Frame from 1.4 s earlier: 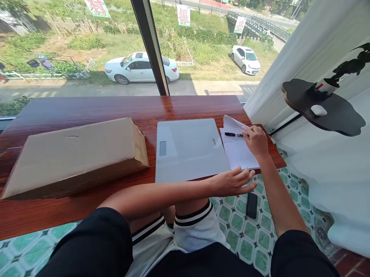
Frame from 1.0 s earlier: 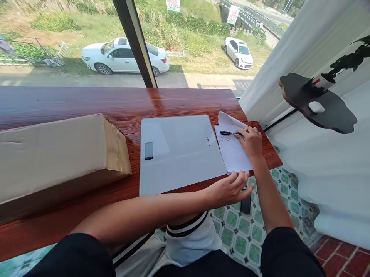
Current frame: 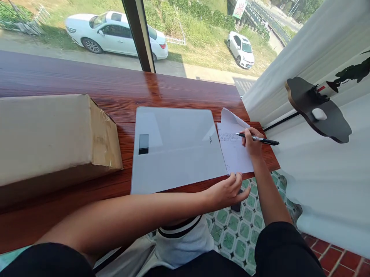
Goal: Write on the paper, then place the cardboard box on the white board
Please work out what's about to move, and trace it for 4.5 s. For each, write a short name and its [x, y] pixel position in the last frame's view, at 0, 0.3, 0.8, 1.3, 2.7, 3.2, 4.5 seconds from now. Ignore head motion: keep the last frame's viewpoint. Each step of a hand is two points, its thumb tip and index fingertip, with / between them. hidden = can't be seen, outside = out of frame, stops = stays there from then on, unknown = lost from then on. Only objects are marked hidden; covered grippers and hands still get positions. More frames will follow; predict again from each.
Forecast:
black pen: [257, 138] [258, 142] [255, 140] [255, 140] [256, 139] [257, 138] [242, 147]
right hand: [245, 131]/[242, 136] [242, 131]/[241, 138] [237, 132]/[238, 141] [236, 132]/[238, 141] [238, 133]/[238, 141] [240, 132]/[239, 140] [236, 133]/[233, 132]

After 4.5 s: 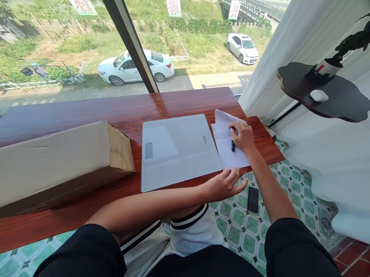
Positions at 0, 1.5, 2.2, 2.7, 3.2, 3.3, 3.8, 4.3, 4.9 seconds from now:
brown cardboard box: [62, 168] [62, 168] [62, 168] [62, 168] [61, 168] [62, 167] [60, 167] [38, 166] [79, 145]
left hand: [234, 185]/[247, 180] [114, 192]/[124, 187] [100, 199]/[100, 200] outside outside outside/[9, 184] outside/[6, 184] outside [2, 189]/[10, 164]
right hand: [232, 129]/[230, 129] [238, 127]/[240, 130] [194, 124]/[197, 122] [113, 147]/[129, 131] [100, 161]/[118, 142] [101, 161]/[116, 142] [102, 160]/[117, 141] [101, 159]/[109, 139] [139, 143]/[141, 124]

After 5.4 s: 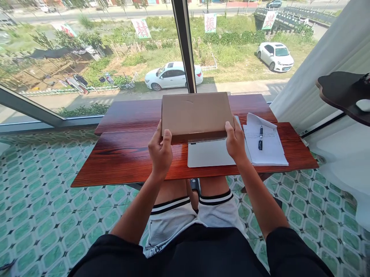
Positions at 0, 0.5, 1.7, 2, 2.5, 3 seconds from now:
brown cardboard box: [197, 117] [216, 119] [224, 127] stops
left hand: [167, 129]/[165, 119] [189, 128]/[187, 118] [200, 135]/[196, 126] [200, 135]/[196, 127] [200, 138]/[196, 128] [195, 138]/[194, 128]
right hand: [228, 123]/[224, 113] [247, 123]/[240, 114] [255, 129]/[245, 127] [254, 129]/[246, 126] [255, 130]/[248, 125] [260, 130]/[255, 122]

